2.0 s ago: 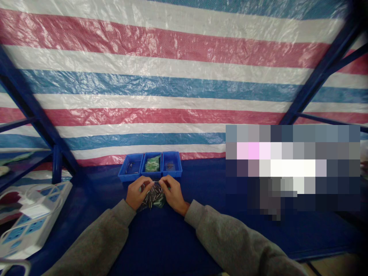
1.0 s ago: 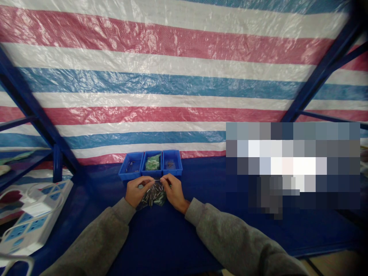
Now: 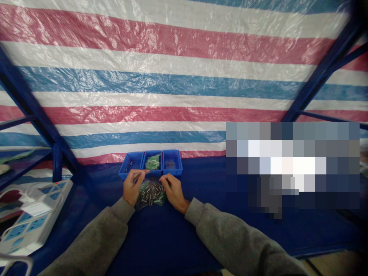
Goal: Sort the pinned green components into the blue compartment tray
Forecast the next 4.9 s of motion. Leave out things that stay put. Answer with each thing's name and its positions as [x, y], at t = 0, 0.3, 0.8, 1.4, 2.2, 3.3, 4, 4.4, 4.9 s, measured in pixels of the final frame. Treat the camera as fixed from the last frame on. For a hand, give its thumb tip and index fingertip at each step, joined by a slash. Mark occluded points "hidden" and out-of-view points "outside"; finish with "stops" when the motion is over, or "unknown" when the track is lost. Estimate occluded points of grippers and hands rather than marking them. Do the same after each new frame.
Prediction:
small bunch of metal pins: [141, 176] [144, 183] stops
left hand: [145, 175]/[145, 173] [151, 181]/[154, 177] [150, 179]/[152, 177] [153, 183]/[152, 178] [152, 183]/[150, 193] [152, 182]/[151, 189] [151, 182]/[154, 182] [149, 181]/[154, 176] [148, 180]/[152, 172]

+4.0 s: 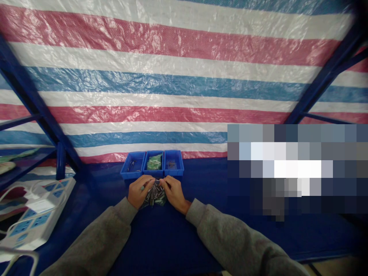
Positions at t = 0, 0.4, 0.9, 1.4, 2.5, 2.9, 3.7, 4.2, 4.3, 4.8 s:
left hand: [153, 182]/[156, 181] [151, 180]/[156, 176] [150, 179]/[154, 171] [153, 180]/[153, 174] [152, 181]/[153, 176] [153, 182]/[155, 180] [153, 181]/[154, 178] [154, 183]/[155, 182] [154, 182]/[155, 180] [153, 182]/[154, 177]
right hand: [162, 180]/[161, 188] [164, 179]/[161, 186] [164, 179]/[161, 186] [165, 179]/[162, 186] [159, 185]/[157, 187] [163, 181]/[161, 183] [166, 179]/[161, 179] [166, 179]/[161, 180] [165, 179]/[161, 180] [160, 184]/[159, 187]

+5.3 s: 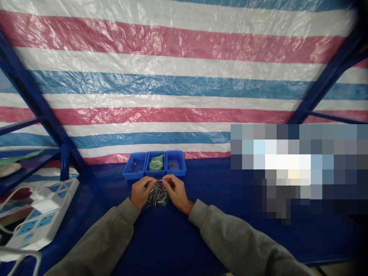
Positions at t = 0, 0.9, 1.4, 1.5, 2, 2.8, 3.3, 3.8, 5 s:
small bunch of metal pins: [147, 186] [145, 185] [141, 181] [137, 177] hidden hidden hidden hidden hidden
left hand: [155, 181]/[156, 183] [152, 181]/[154, 179] [148, 177]/[150, 173] [143, 172]/[146, 168] [143, 170]/[144, 167] [157, 190]/[159, 184] [157, 189]/[159, 185] [157, 183]/[157, 169] [158, 183]/[156, 173]
right hand: [165, 181]/[163, 182] [164, 182]/[163, 189] [164, 182]/[163, 189] [164, 182]/[163, 190] [164, 182]/[163, 190] [168, 183]/[167, 179] [168, 184]/[168, 184] [168, 180]/[166, 181] [164, 183]/[163, 180]

